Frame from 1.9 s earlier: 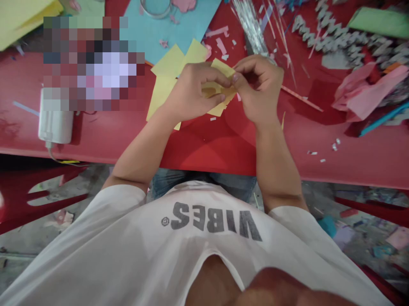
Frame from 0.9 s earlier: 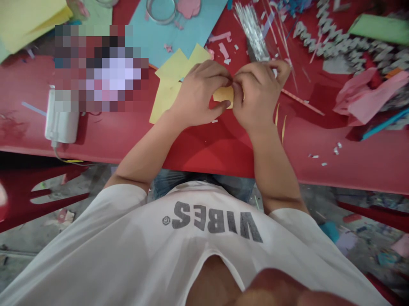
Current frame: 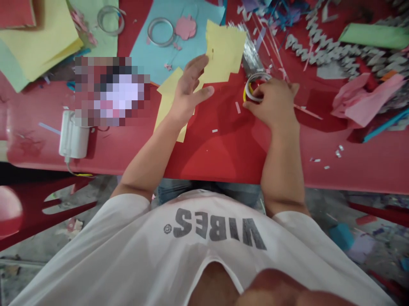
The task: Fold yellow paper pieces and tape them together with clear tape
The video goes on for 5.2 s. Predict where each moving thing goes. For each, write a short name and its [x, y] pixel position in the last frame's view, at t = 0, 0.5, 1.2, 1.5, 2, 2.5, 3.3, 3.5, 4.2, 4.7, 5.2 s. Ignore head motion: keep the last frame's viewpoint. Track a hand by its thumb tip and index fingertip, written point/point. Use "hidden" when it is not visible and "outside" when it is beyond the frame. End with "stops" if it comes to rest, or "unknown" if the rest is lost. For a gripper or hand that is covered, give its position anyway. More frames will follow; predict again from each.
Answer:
folded yellow paper piece with notched edges: [223, 53] [235, 59] [237, 72] [235, 76] [227, 94] [226, 94] [223, 114] stops
roll of tape: [259, 88] [242, 81] [247, 84] [243, 84] [241, 84] [240, 86] [240, 87] [242, 84] [281, 74] [277, 81] [275, 86]
left hand: [207, 91]/[210, 59] [223, 99]/[228, 67] [222, 102]/[231, 78] [219, 100]/[230, 83] [217, 97]/[227, 88] [220, 102]/[226, 92] [223, 96]/[220, 103] [223, 96]/[220, 104] [211, 80]/[210, 87] [211, 95]/[220, 84] [218, 111]/[227, 106]
right hand: [243, 100]/[255, 100] [227, 99]/[226, 99] [229, 99]/[226, 97] [223, 103]/[220, 101] [223, 103]/[219, 104] [223, 104]/[222, 106] [226, 103]/[227, 107] [227, 102]/[229, 106] [251, 99]/[254, 101] [267, 75]/[268, 74] [226, 104]/[223, 103]

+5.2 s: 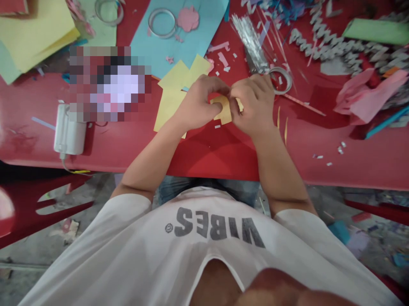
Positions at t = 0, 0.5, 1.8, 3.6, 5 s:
folded yellow paper piece with notched edges: [225, 106] [225, 105] [258, 74] [253, 85] [240, 93]
left hand: [222, 105]/[232, 100] [219, 103]/[233, 97] [235, 108]/[250, 78] [228, 106]/[245, 84] [227, 101]/[238, 90]
right hand: [231, 98]/[226, 98] [231, 97]/[230, 104] [241, 91]/[241, 81] unknown

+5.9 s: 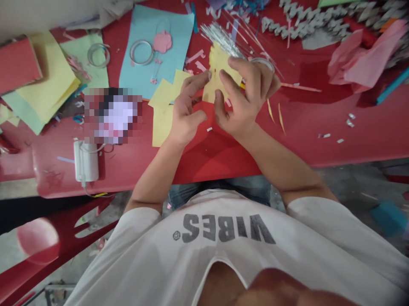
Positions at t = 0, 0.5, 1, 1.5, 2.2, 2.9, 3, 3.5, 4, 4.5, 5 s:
folded yellow paper piece with notched edges: [220, 76] [224, 85] [213, 92] [216, 95] [207, 86] [208, 104] [208, 104] [204, 98] stops
left hand: [209, 106]/[214, 76] [212, 109]/[216, 85] [204, 104]/[211, 86] [209, 108]/[214, 91] [198, 94]/[193, 78] [204, 96]/[203, 91] [204, 96]/[201, 90] [201, 92]/[193, 81] [198, 92]/[191, 80] [199, 91]/[192, 79] [205, 91]/[194, 77]
right hand: [212, 97]/[213, 77] [215, 91]/[218, 74] [212, 91]/[211, 81] [212, 96]/[212, 93] [221, 83]/[219, 83] [228, 85]/[215, 95] [227, 87]/[217, 96] [224, 100]/[214, 106] [233, 89]/[213, 101] [232, 87]/[213, 101] [229, 94]/[209, 102]

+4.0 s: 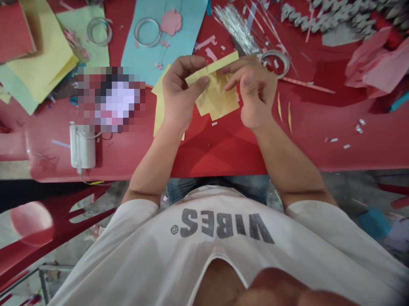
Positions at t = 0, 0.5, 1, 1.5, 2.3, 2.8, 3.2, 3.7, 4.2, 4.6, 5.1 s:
folded yellow paper piece with notched edges: [215, 86] [215, 88] [214, 86] [212, 84] [214, 84] [212, 83] [213, 83] [219, 91] [217, 92] [215, 94] [212, 94]
left hand: [209, 80]/[202, 66] [210, 79]/[203, 65] [216, 80]/[206, 62] [214, 80]/[205, 60] [214, 81]/[201, 55] [215, 82]/[205, 58] [212, 79]/[205, 59] [219, 89]/[213, 48] [218, 90]/[213, 47] [223, 89]/[218, 48] [219, 92]/[218, 49]
right hand: [251, 79]/[224, 92] [249, 77]/[223, 92] [245, 84]/[220, 93] [231, 93]/[215, 96] [236, 99]/[215, 92] [235, 96]/[215, 97] [232, 96]/[215, 97] [276, 55]/[247, 53] [268, 65]/[233, 72] [228, 77]/[220, 85] [214, 93]/[220, 89]

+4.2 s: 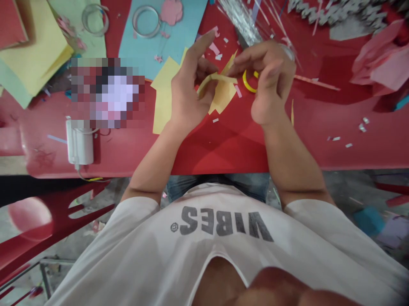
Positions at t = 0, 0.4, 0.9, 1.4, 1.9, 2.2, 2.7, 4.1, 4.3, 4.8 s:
left hand: [221, 84]/[217, 36] [226, 83]/[222, 38] [223, 86]/[223, 39] [221, 90]/[221, 39] [222, 89]/[222, 39] [219, 84]/[218, 38] [220, 85]/[219, 41] [224, 97]/[224, 42] [224, 87]/[223, 42] [226, 72]/[220, 80]
right hand: [277, 56]/[238, 64] [232, 70]/[223, 79] [216, 87]/[223, 84] [215, 87]/[222, 85] [216, 87]/[218, 81] [216, 92]/[213, 79] [212, 99]/[215, 79] [223, 90]/[223, 89] [226, 81]/[226, 84] [230, 77]/[229, 83]

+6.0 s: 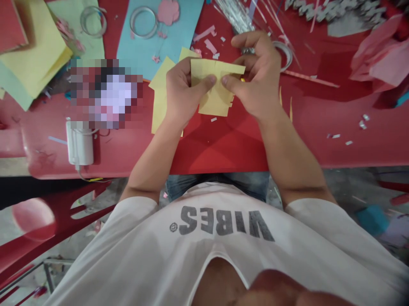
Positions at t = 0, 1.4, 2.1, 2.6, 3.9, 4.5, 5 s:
folded yellow paper piece with notched edges: [216, 85] [209, 81] [217, 86] [218, 94] [221, 94] [217, 90] [221, 90]
left hand: [218, 78]/[209, 72] [207, 65]/[198, 63] [216, 79]/[208, 61] [219, 81]/[215, 67] [221, 79]/[214, 68] [214, 72]/[211, 64] [214, 75]/[219, 81]
right hand: [226, 83]/[235, 46] [222, 75]/[225, 75] [228, 72]/[229, 71] [225, 83]/[225, 83] [229, 75]/[230, 79] [225, 80]/[227, 79] [223, 83]/[226, 87]

